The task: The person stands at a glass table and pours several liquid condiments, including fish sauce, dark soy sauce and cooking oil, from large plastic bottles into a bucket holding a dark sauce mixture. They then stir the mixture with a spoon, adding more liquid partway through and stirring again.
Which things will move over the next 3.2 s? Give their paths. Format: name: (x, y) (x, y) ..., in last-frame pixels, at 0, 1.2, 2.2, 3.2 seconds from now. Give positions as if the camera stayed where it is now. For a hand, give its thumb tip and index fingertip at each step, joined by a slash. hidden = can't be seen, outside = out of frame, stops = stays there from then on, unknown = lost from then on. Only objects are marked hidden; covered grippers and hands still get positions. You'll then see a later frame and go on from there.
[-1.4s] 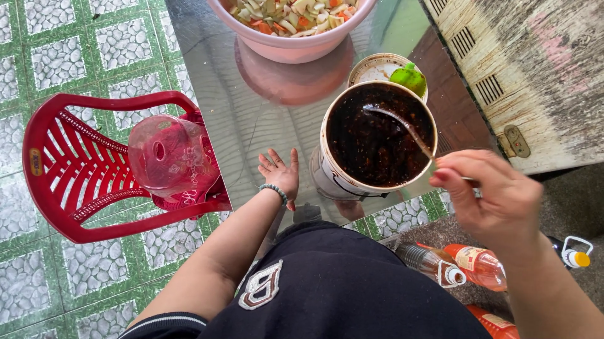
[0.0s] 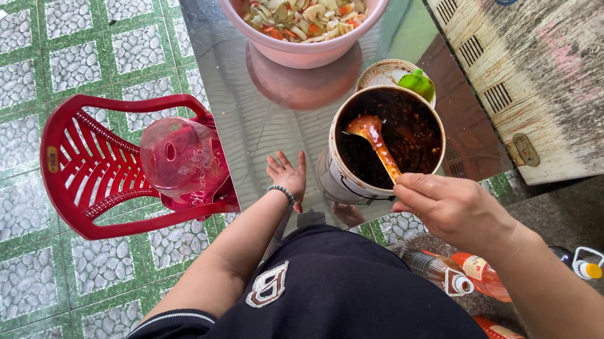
metal spoon: (382, 153) (454, 151) (426, 162) (417, 171)
right hand: (397, 204)/(398, 186) (514, 138)/(499, 141) (429, 177)/(431, 170) (417, 185)/(421, 179)

